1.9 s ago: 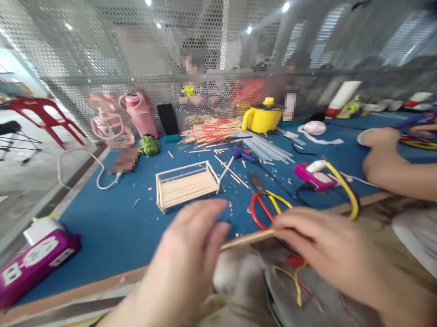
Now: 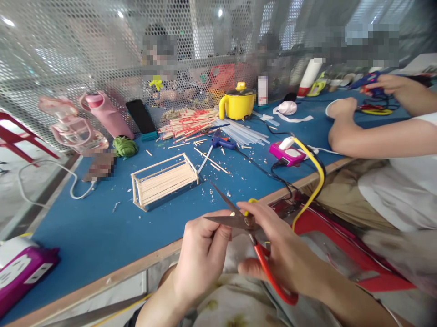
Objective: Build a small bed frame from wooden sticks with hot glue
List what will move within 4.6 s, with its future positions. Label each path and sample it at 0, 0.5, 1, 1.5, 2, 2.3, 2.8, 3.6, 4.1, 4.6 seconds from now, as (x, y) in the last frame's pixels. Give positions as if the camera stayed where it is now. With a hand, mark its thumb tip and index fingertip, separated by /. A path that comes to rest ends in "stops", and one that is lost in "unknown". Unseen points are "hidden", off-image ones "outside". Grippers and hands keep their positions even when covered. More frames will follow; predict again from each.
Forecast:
wooden stick: (231, 216) (234, 222) (238, 232) (238, 231) (239, 233) (237, 230) (238, 232) stops
scissors with red and yellow handles: (252, 234) (252, 240) (257, 245) stops
left hand: (233, 222)/(244, 232) (234, 229)/(249, 228) (233, 238)/(243, 253) (235, 237)/(250, 245) (237, 240)/(242, 254) (235, 238)/(241, 250) (234, 240)/(252, 242) (234, 241)/(245, 245) (233, 242)/(243, 247) (235, 243)/(246, 249)
right hand: (241, 262)/(242, 206) (244, 249)/(242, 234) (250, 260)/(248, 236) (251, 262)/(249, 231) (252, 271)/(247, 233) (253, 272)/(247, 234) (250, 269)/(248, 234) (248, 276)/(250, 237) (244, 279)/(247, 238) (247, 283)/(247, 238)

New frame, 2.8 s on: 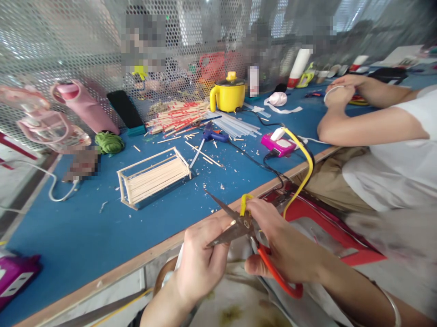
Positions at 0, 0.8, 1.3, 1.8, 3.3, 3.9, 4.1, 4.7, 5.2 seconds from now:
wooden stick: (232, 223) (233, 224) (233, 226) (233, 224) (171, 155) (157, 151) (158, 152) (152, 150) (154, 151)
scissors with red and yellow handles: (251, 232) (251, 232) (251, 233) (252, 231) (195, 167) (180, 159) (182, 159) (179, 162) (179, 163)
left hand: (229, 231)/(246, 232) (228, 232)/(240, 236) (227, 234)/(237, 238) (230, 234)/(241, 239) (168, 165)/(186, 155) (152, 160)/(164, 152) (152, 161)/(164, 152) (149, 155)/(161, 147) (151, 160)/(160, 159)
right hand: (245, 258)/(242, 225) (243, 265)/(244, 228) (239, 269)/(241, 229) (243, 272)/(242, 228) (184, 198)/(185, 167) (170, 186)/(174, 151) (172, 189)/(174, 154) (166, 186)/(173, 159) (171, 178)/(173, 163)

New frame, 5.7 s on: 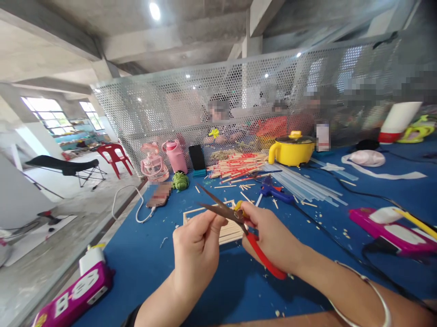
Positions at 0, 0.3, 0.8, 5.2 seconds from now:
wooden stick: (219, 212) (224, 216) (226, 219) (218, 219)
scissors with red and yellow handles: (244, 227) (245, 229) (246, 232) (314, 256)
left hand: (220, 216)/(227, 219) (222, 222)/(233, 223) (222, 226)/(234, 227) (201, 221)/(205, 217)
right hand: (250, 234)/(244, 227) (254, 241)/(242, 227) (249, 244)/(239, 223) unknown

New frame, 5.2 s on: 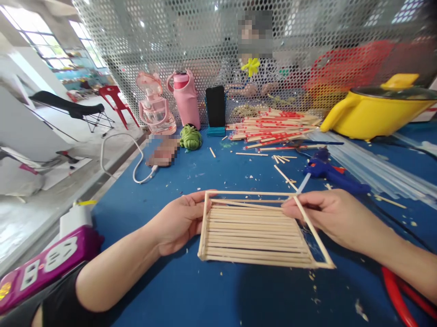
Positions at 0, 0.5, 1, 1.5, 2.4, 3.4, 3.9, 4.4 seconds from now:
wooden stick bed frame: (256, 232) (253, 232) (245, 235) (245, 235) (252, 232) (278, 226) stops
left hand: (220, 203)/(226, 197) (217, 199)/(223, 197) (220, 203)/(222, 198) (222, 203)/(223, 198) (207, 206)/(215, 192) unknown

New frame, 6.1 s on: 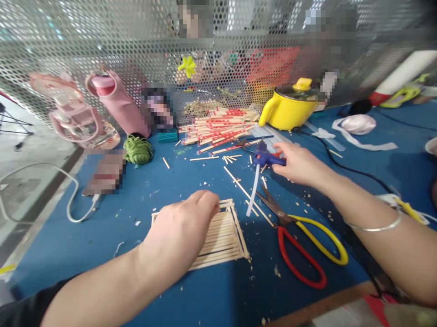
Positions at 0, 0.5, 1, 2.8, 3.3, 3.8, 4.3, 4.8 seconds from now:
wooden stick: hidden (227, 198) (232, 202) (195, 177) (198, 177) (207, 178) (209, 177) (214, 180)
blue hot glue gun: (267, 157) (339, 185) (338, 199) hidden (340, 250) (366, 276) (365, 273) (361, 270)
left hand: (207, 209)/(213, 210) (221, 202)/(229, 207) (224, 209)/(232, 212) (182, 158)/(184, 158) (179, 159)/(180, 166) (187, 161)/(188, 165) (190, 162)/(191, 165) (191, 163)/(193, 167)
right hand: (274, 162)/(271, 148) (358, 193)/(330, 210) (352, 207)/(335, 225) unknown

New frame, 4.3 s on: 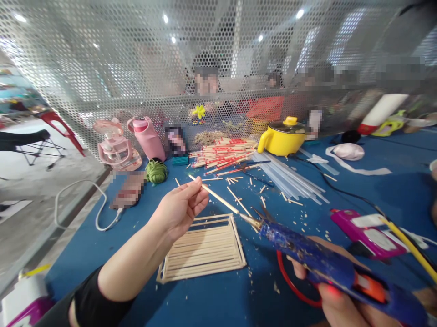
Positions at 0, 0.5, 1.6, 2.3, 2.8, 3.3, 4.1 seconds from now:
wooden stick bed frame: (202, 249) (202, 249) (202, 249) (202, 249) (201, 247) (197, 252) (193, 249)
wooden stick: (213, 193) (217, 196) (204, 193) (197, 213) (198, 214) (194, 234) (192, 231)
blue hot glue gun: (326, 265) (325, 264) (262, 176) (260, 182) stops
left hand: (199, 181)/(200, 183) (200, 182)/(202, 184) (200, 184)/(203, 181) (162, 225)/(162, 221) (176, 240)/(173, 220) stops
right hand: (314, 275)/(306, 240) (311, 276)/(302, 241) (258, 172)/(254, 171) (205, 214)/(203, 219) (206, 214)/(203, 218) (208, 229)/(205, 234) (207, 232)/(204, 233)

